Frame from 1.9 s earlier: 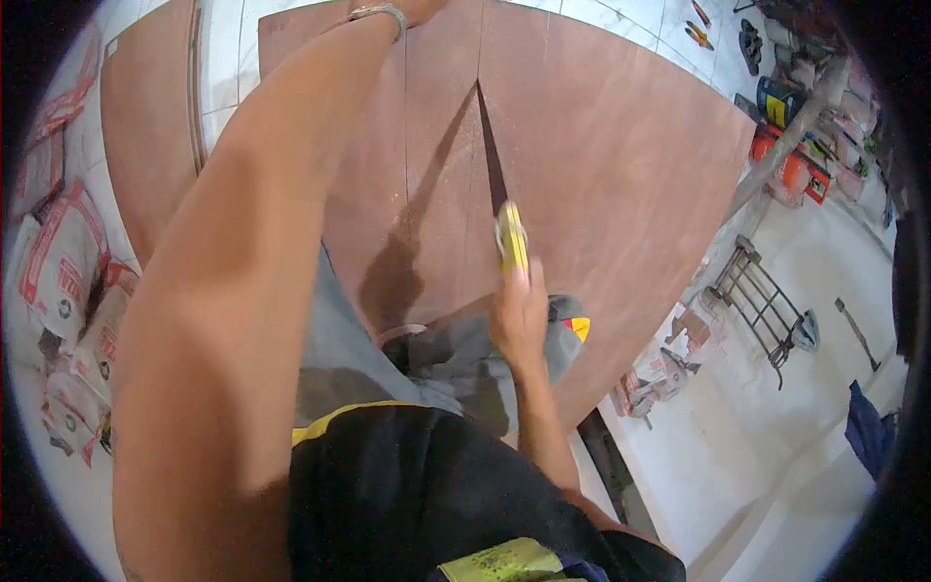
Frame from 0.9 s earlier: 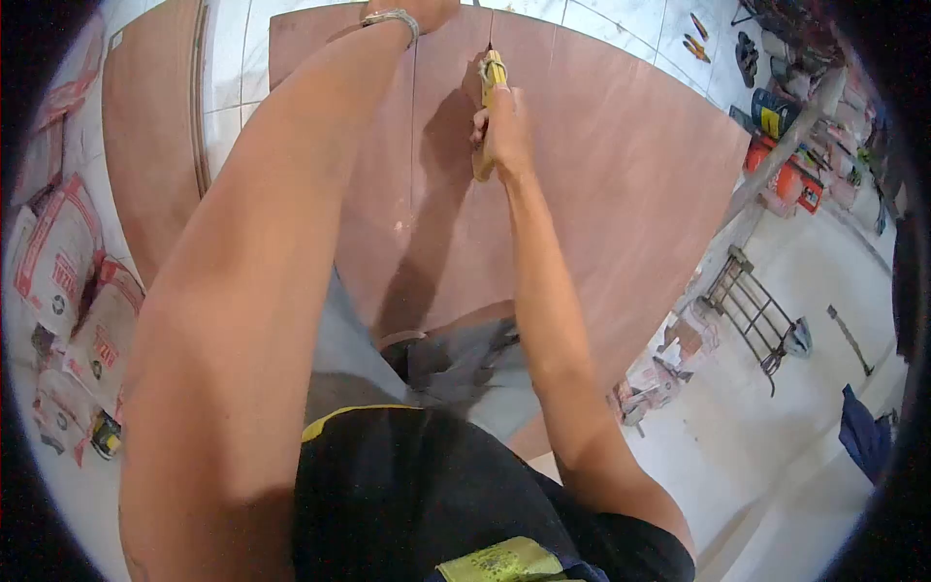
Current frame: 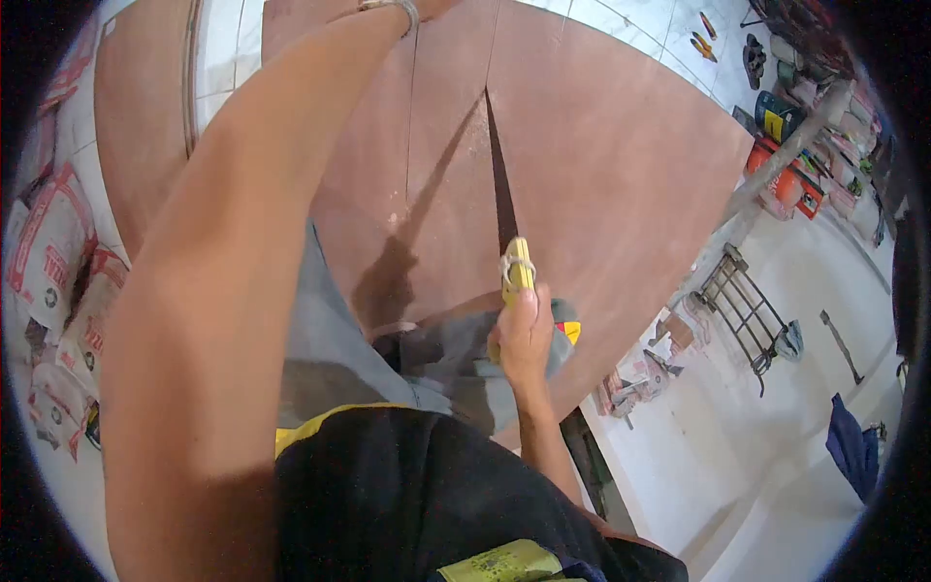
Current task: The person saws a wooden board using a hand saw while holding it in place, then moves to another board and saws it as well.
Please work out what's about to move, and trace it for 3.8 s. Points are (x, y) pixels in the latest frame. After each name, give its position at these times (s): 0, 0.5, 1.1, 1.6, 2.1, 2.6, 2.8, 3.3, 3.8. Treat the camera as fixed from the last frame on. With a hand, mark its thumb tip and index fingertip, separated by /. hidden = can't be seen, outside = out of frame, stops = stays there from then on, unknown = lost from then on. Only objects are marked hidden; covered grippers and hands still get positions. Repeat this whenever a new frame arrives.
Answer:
hand saw with yellow handle: (514, 244) (512, 252) (512, 232) (514, 252) (507, 91) (503, 68) (529, 241) (500, 57) (505, 108)
right hand: (517, 279)/(510, 273) (511, 287)/(511, 271) (516, 278)/(513, 260) (517, 280)/(516, 268) (512, 130)/(509, 144) (509, 94)/(502, 106) (538, 295)/(531, 283) (509, 76)/(491, 90) (507, 151)/(504, 153)

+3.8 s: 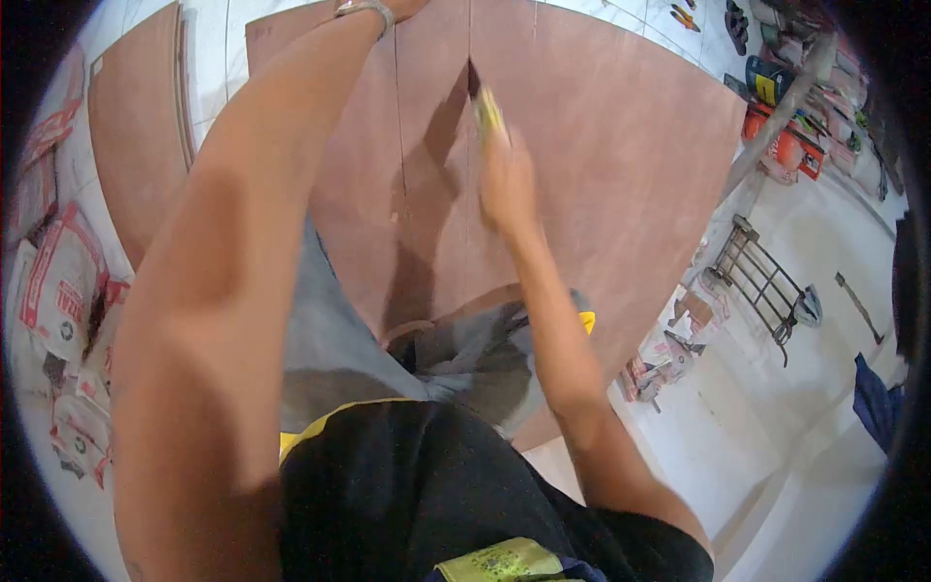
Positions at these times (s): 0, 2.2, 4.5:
hand saw with yellow handle: (484, 99) (475, 56) (472, 68)
right hand: (491, 139)/(491, 142) (478, 76)/(476, 89) (479, 88)/(481, 100)

